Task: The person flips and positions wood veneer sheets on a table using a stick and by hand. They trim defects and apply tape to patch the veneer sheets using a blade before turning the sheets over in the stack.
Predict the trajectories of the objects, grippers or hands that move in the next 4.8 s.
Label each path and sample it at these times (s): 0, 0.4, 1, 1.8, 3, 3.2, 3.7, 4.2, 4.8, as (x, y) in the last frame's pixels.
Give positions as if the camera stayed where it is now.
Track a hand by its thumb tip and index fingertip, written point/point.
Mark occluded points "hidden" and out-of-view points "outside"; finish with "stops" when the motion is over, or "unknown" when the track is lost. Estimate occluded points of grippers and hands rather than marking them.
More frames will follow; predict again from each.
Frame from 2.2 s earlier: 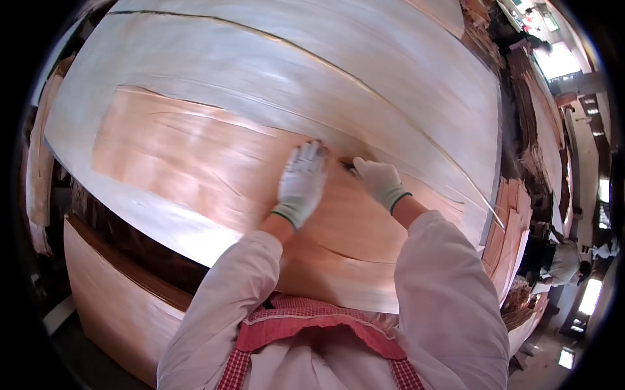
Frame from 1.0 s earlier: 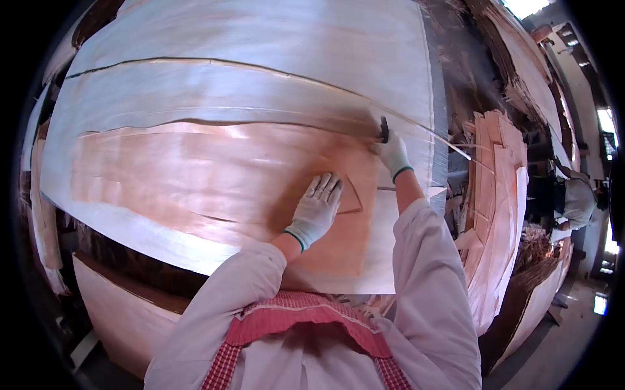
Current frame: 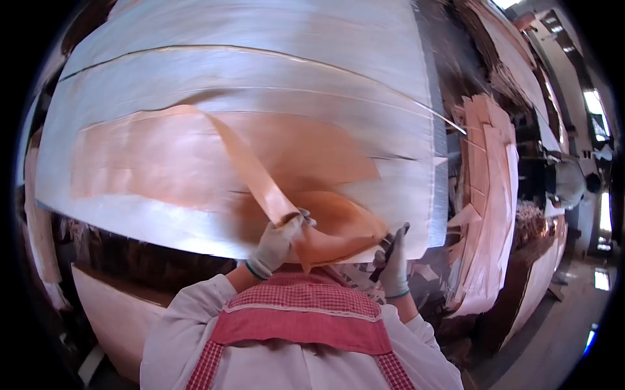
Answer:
black knife: (384, 255) (367, 259) (332, 274) (227, 214) hidden hidden hidden hidden hidden
long curved orange veneer strip: (327, 239) (294, 212) (194, 197) (195, 235) (65, 122) (83, 102) (68, 100) (67, 113) (67, 113)
forked orange veneer piece: (256, 175) (139, 153) (74, 258) (94, 236) (38, 151) (42, 167) stops
left hand: (298, 218)/(306, 216) (159, 189)/(165, 184) (69, 264)/(71, 261) (68, 149)/(68, 134) unknown
right hand: (399, 231)/(388, 241) (361, 244)/(357, 246) (325, 264)/(328, 272) (223, 193)/(224, 195) unknown

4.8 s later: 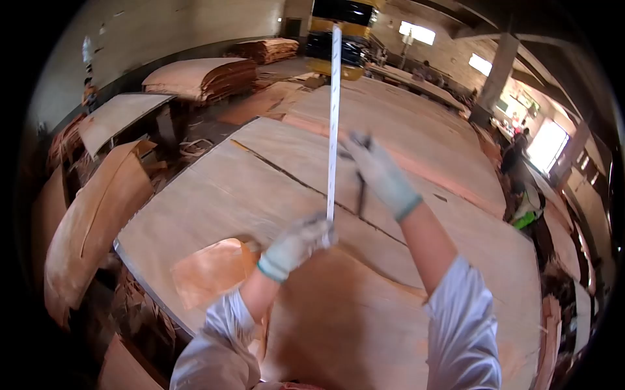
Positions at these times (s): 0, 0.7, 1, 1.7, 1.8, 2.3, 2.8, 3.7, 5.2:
black knife: (363, 177) (388, 258) (435, 293) outside hidden outside (423, 385) (447, 389) hidden
white tape strip: (333, 146) (331, 178) (362, 225) outside (499, 383) (454, 378) (406, 367) (438, 375) outside
left hand: (325, 221)/(333, 220) (295, 177)/(303, 174) (288, 211)/(292, 202) outside/(524, 389) unknown
right hand: (348, 139)/(348, 141) (380, 254)/(385, 257) (424, 301)/(422, 299) outside/(549, 370) unknown

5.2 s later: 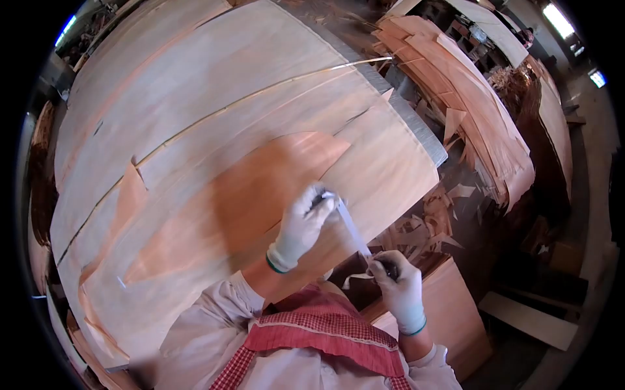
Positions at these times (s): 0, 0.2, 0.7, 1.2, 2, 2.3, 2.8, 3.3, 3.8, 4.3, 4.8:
black knife: (389, 270) (377, 218) (369, 185) (465, 225) (207, 309) (196, 307) (209, 284) (264, 254) (286, 214) (210, 266) (217, 239)
white tape strip: (355, 237) (351, 194) (351, 169) (433, 216) (185, 313) (171, 312) (192, 285) (244, 258) (272, 222) (191, 265) (188, 206)
left hand: (332, 200)/(335, 198) (327, 160)/(326, 156) (343, 149)/(336, 123) (339, 168)/(337, 147) (180, 312)/(186, 307) (159, 311)/(159, 308) (176, 273)/(166, 266) (237, 270)/(231, 253) (251, 250)/(248, 237) (182, 259)/(184, 255) (179, 185)/(175, 182)
right hand: (373, 261)/(377, 260) (369, 213)/(369, 217) (358, 176)/(359, 181) (464, 224)/(465, 214) (201, 311)/(196, 299) (192, 312)/(194, 308) (204, 282)/(208, 280) (260, 256)/(265, 251) (278, 218)/(279, 210) (203, 269)/(211, 270) (202, 220)/(204, 225)

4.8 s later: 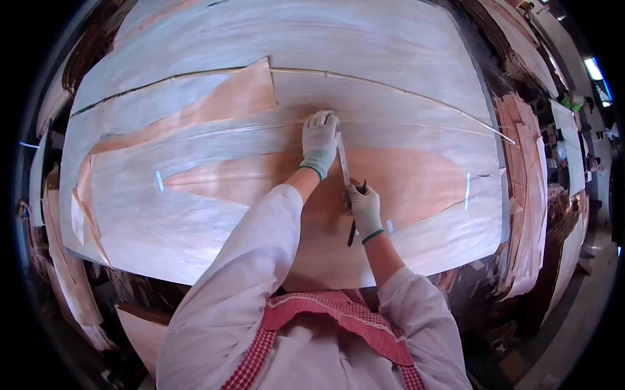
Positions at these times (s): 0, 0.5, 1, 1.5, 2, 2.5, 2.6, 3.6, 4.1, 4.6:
black knife: (356, 213) (414, 186) (442, 172) (450, 194) (458, 225) (447, 254) (438, 250) (199, 292) (115, 281) (66, 269)
forked orange veneer piece: (79, 214) (79, 214) (79, 214) (79, 214) (79, 214) (79, 214) (79, 214) (74, 222) (59, 250) (48, 254)
white tape strip: (343, 161) (407, 156) (439, 165) (443, 158) (441, 154) hidden hidden hidden hidden hidden
left hand: (341, 133)/(339, 126) (401, 163)/(407, 144) (428, 165)/(437, 153) (429, 163)/(439, 150) (446, 200)/(459, 194) (292, 193)/(287, 177) (251, 221)/(242, 207) (104, 258)/(102, 257) (95, 274)/(94, 269) (85, 262)/(87, 260)
right hand: (350, 185)/(348, 190) (408, 161)/(408, 166) (435, 165)/(437, 170) (448, 165)/(444, 175) (456, 202)/(454, 208) (445, 234)/(443, 236) (439, 230)/(436, 230) (185, 273)/(192, 273) (102, 272)/(106, 273) (59, 255)/(62, 258)

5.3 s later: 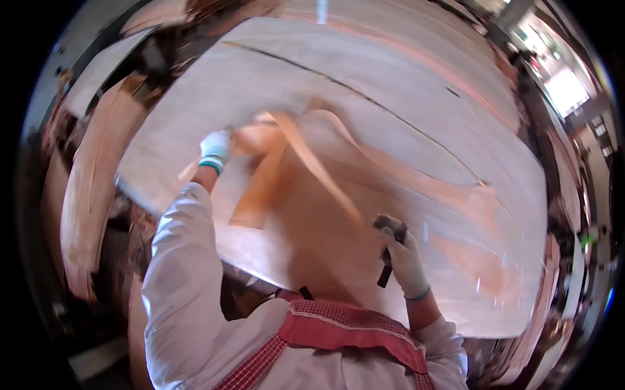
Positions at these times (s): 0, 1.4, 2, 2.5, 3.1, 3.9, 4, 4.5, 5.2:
black knife: (391, 252) (465, 305) (451, 293) (431, 332) (425, 337) (415, 344) (409, 342) (408, 333) (435, 283)
forked orange veneer piece: (259, 136) (326, 104) (326, 104) (326, 104) (326, 104) (326, 104) (326, 104) (310, 178) (349, 215)
large pale veneer sheet: (347, 166) (459, 215) (413, 188) (396, 208) (359, 270) (384, 214) stops
left hand: (232, 136)/(230, 130) (360, 242)/(357, 233) (329, 242)/(340, 226) (287, 271)/(298, 261) (259, 343)/(264, 336) (288, 128)/(280, 113) (297, 98)/(284, 84) (314, 127)/(287, 117) (335, 211)/(310, 200)
right hand: (389, 231)/(382, 226) (478, 288)/(474, 287) (467, 276)/(465, 277) (444, 320)/(443, 322) (395, 378)/(396, 376) (417, 333)/(415, 333) (410, 333)/(408, 333) (408, 324)/(404, 325) (430, 281)/(427, 278)

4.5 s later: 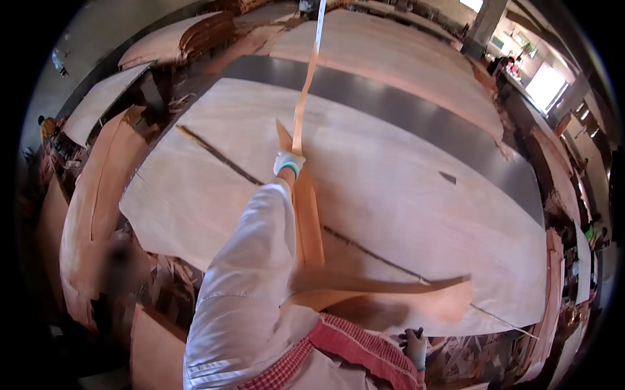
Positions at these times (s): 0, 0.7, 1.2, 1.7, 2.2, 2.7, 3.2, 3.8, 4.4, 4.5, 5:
black knife: (410, 339) (429, 288) (403, 270) (480, 228) (482, 205) (467, 189) (427, 171) (437, 166) (483, 191) (480, 189) (480, 215)
forked orange veneer piece: (305, 205) (342, 234) (383, 220) (443, 197) (436, 179) (435, 179) (428, 178) (433, 175) (439, 181) (436, 183) (438, 187)
left hand: (305, 158)/(281, 151) (329, 231)/(306, 223) (365, 222)/(366, 221) (442, 204)/(441, 193) (451, 198)/(449, 185) (428, 166)/(427, 162) (426, 166)/(424, 158) (431, 168)/(425, 153) (432, 168)/(428, 157) (434, 171)/(432, 164) (432, 172)/(431, 167)
right hand: (410, 330)/(406, 332) (424, 285)/(421, 284) (403, 271)/(403, 257) (475, 213)/(474, 213) (476, 194)/(475, 194) (467, 191)/(468, 192) (433, 176)/(434, 177) (444, 167)/(442, 166) (478, 194)/(480, 191) (475, 185)/(478, 184) (477, 208)/(476, 209)

